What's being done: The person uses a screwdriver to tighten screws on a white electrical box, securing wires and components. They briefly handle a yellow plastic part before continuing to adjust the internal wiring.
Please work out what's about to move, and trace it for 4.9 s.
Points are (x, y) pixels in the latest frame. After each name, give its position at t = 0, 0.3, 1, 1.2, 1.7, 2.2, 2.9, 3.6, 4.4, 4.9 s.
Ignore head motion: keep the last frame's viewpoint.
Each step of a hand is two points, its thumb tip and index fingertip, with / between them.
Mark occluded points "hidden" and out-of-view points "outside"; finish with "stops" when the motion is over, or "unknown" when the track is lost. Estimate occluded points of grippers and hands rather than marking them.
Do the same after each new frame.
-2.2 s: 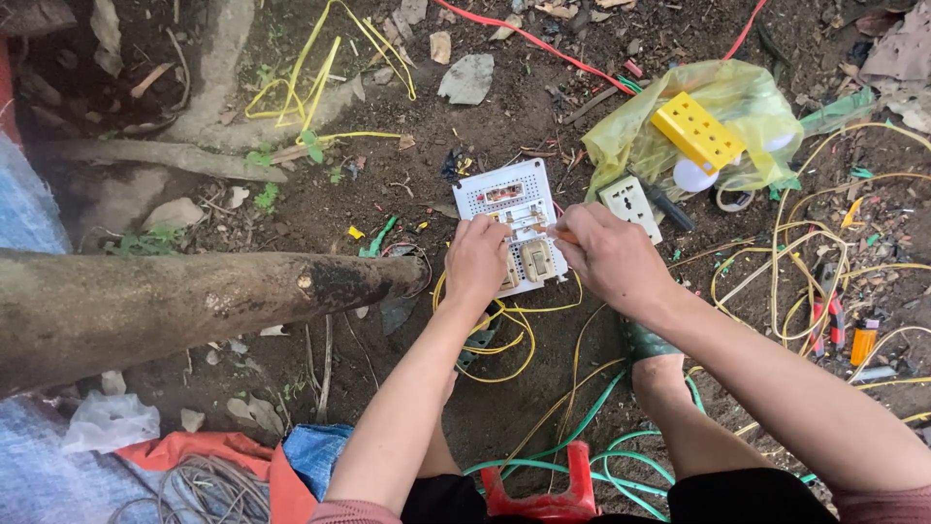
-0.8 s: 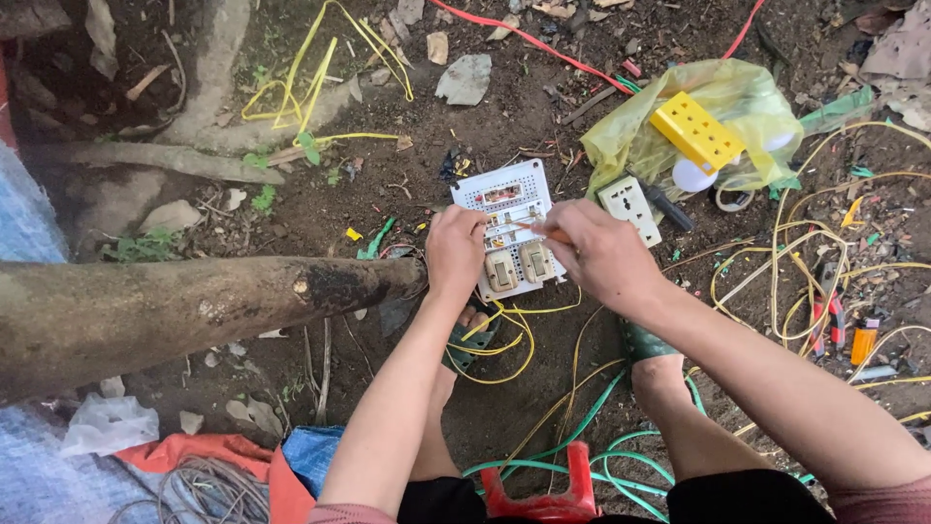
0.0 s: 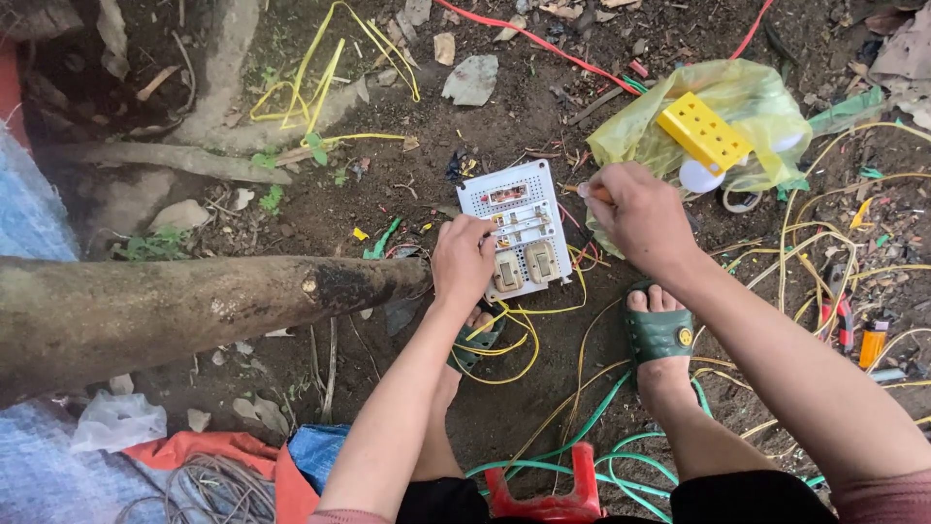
orange-handled screwdriver: (594, 191) (593, 191) (562, 235) (557, 242) (557, 246) (557, 245) (543, 241) (531, 245) (520, 254) (512, 256)
right hand: (589, 201)/(593, 190) (589, 201)/(593, 190) (563, 247)/(562, 235) (560, 251)/(555, 239) (561, 255)/(554, 246) (563, 252)/(554, 244) (538, 250)/(531, 236) (527, 254)/(524, 243) (518, 259)/(528, 261) (517, 260)/(526, 269)

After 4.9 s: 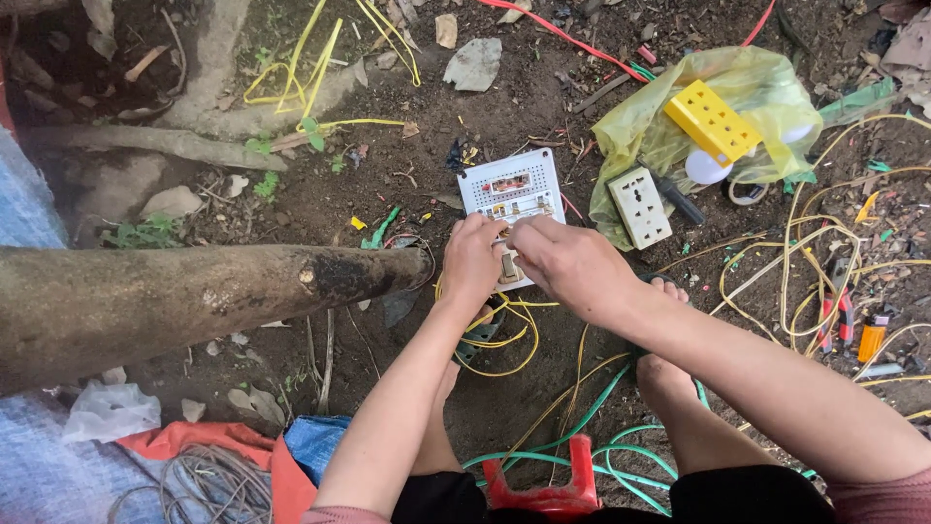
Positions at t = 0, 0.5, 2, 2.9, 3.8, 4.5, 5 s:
right hand: (521, 250)/(531, 260) (521, 259)/(530, 265) (519, 255)/(516, 252) (516, 263)/(525, 246) (515, 257)/(516, 250) (512, 266)/(513, 253) (519, 258)/(514, 259)

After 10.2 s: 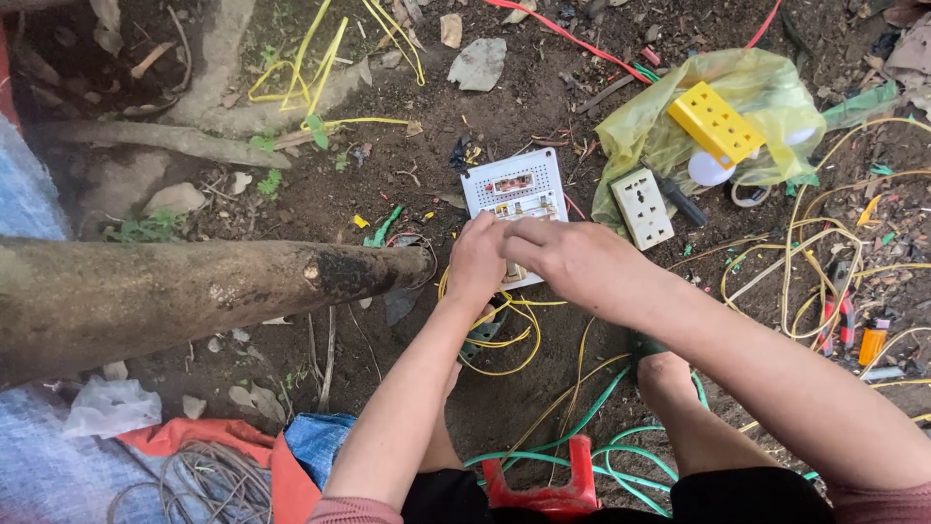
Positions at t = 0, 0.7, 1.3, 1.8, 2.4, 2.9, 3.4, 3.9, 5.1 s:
orange-handled screwdriver: hidden hidden hidden hidden (620, 177) (737, 162) (704, 161) (702, 162) (544, 223)
left hand: (506, 246)/(506, 241) (504, 249)/(511, 238) (501, 248)/(510, 237) (508, 257)/(510, 236) (505, 250)/(510, 229) (500, 247)/(506, 225) (502, 248)/(508, 225) (504, 250)/(510, 227) (498, 247)/(500, 210)
right hand: (519, 260)/(510, 254) (519, 255)/(520, 249) (504, 253)/(522, 249) (502, 258)/(511, 252) (613, 200)/(628, 159) (724, 172)/(748, 149) (686, 172)/(703, 156) (691, 172)/(707, 144) (539, 234)/(538, 217)

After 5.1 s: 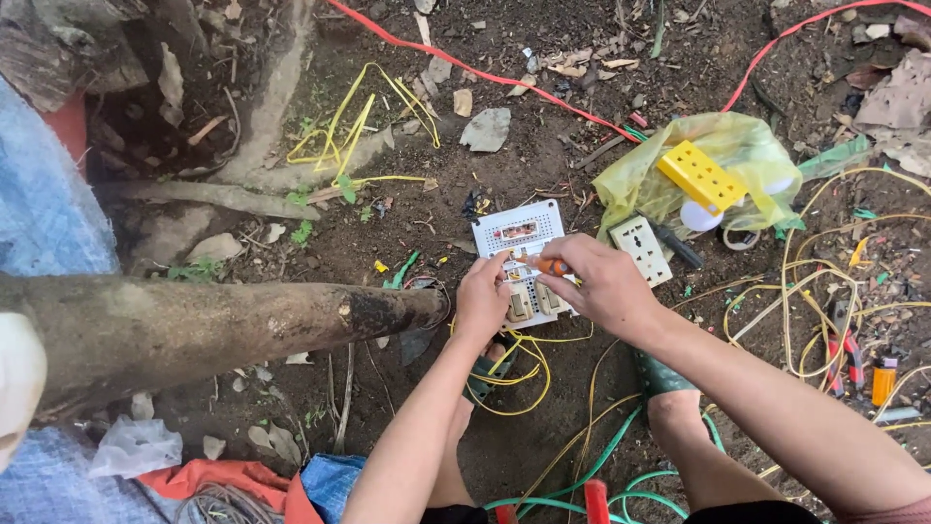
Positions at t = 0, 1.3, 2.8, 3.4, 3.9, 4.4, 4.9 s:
orange-handled screwdriver: (545, 265) (543, 263) (548, 262) (548, 259) (540, 265) (546, 259) (563, 249)
left hand: (506, 288)/(507, 254) (505, 288)/(507, 253) (515, 261)/(519, 254) (510, 260)/(513, 248) (488, 262)/(492, 248) (494, 269)/(497, 251) (513, 274)/(516, 259)
right hand: (542, 275)/(540, 260) (543, 274)/(543, 260) (542, 271)/(543, 257) (544, 271)/(546, 255) (537, 275)/(536, 261) (544, 269)/(542, 252) (568, 259)/(570, 232)

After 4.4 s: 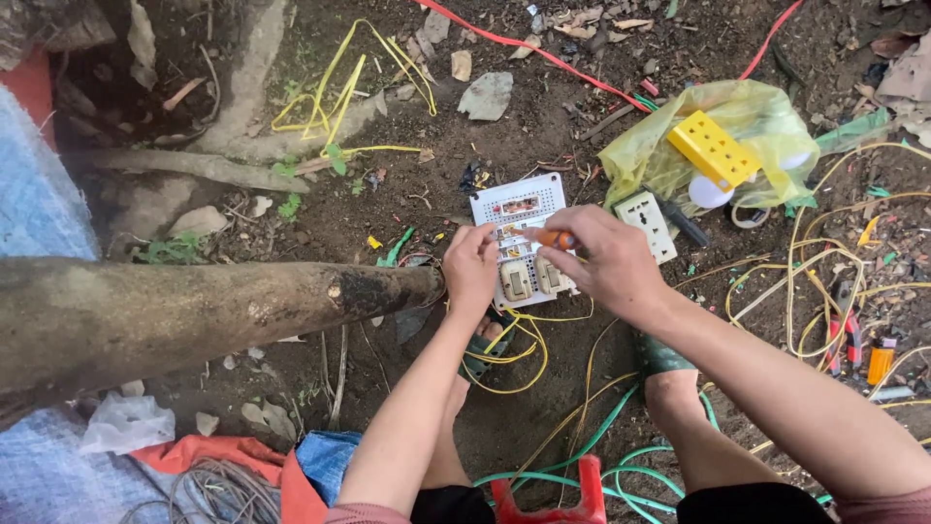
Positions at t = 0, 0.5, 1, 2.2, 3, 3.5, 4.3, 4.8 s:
orange-handled screwdriver: (548, 237) (567, 226) (568, 226) (562, 235) (554, 238) stops
left hand: (492, 246)/(495, 227) (512, 252)/(515, 235) (501, 239)/(512, 224) (510, 236)/(513, 233) (507, 227)/(522, 202) (504, 229)/(527, 197) (502, 235)/(521, 194) (502, 235)/(518, 192)
right hand: (546, 247)/(544, 229) (571, 237)/(575, 208) (569, 239)/(574, 209) (558, 248)/(561, 223) (549, 247)/(549, 227) stops

